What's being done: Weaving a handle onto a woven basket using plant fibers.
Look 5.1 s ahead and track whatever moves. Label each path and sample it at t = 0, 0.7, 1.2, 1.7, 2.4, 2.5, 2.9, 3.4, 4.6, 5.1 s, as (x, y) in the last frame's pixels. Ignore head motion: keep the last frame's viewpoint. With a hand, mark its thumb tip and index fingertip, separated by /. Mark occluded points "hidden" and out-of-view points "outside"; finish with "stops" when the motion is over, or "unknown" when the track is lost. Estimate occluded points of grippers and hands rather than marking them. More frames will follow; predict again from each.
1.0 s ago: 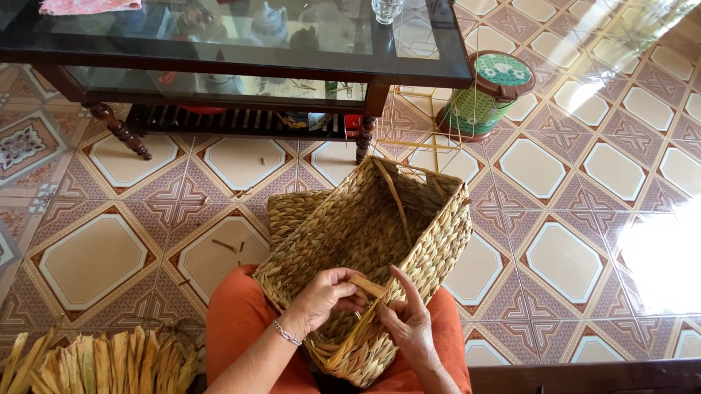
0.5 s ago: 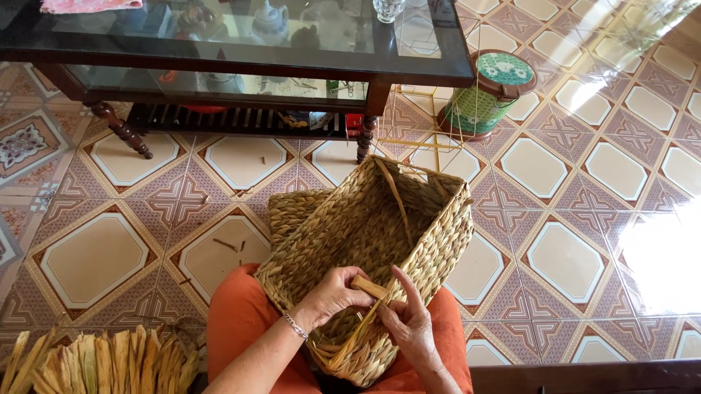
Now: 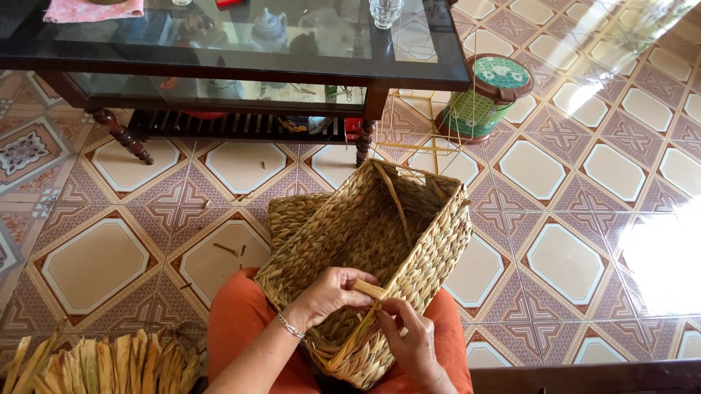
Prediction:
dried plant fiber strip: (370, 290) (379, 329) (380, 320) (385, 321) (374, 298) (375, 298) (368, 296) (372, 300) (375, 323) (378, 324)
left hand: (370, 299)/(377, 282) (379, 314)/(380, 314) (376, 312)/(372, 291) (381, 320)/(381, 292) (360, 292)/(357, 275) (357, 287)/(361, 286) (353, 290)/(359, 286) (368, 305)/(368, 293) (377, 326)/(377, 303) (366, 316)/(369, 304)
right hand: (381, 314)/(386, 305) (394, 365)/(396, 364) (378, 339)/(384, 353) (390, 338)/(393, 351) (381, 315)/(393, 274) (381, 315)/(394, 275) (379, 317)/(390, 279) (380, 317)/(394, 285) (385, 344)/(388, 348) (390, 346)/(390, 355)

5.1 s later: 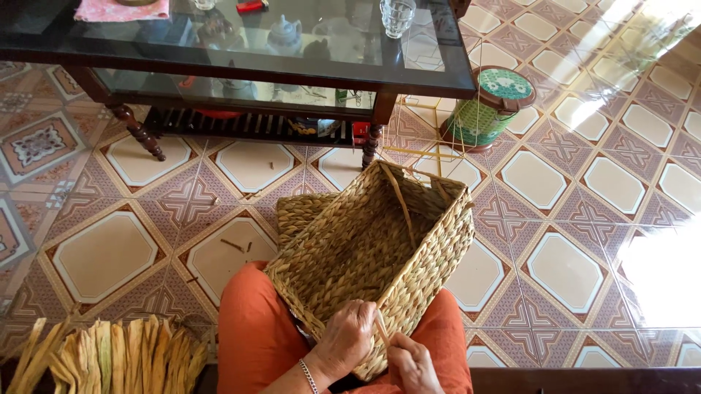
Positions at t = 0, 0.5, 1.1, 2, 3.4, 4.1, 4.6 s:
rectangular woven basket: (372, 266) (371, 270) (375, 267) (374, 269) (249, 282) (350, 269) (386, 271)
dried plant fiber strip: (381, 326) (373, 321) (370, 306) (373, 309) (263, 353) (344, 335) (377, 326)
left hand: (370, 318)/(373, 306) (374, 317)/(372, 312) (364, 309)/(368, 300) (371, 314)/(370, 308) (260, 352)/(254, 350) (346, 335)/(337, 330) (372, 321)/(374, 313)
right hand: (392, 349)/(392, 358) (381, 327)/(377, 331) (381, 317)/(392, 308) (378, 325)/(384, 320) (270, 359)/(277, 365) (345, 348)/(360, 351) (379, 336)/(390, 329)

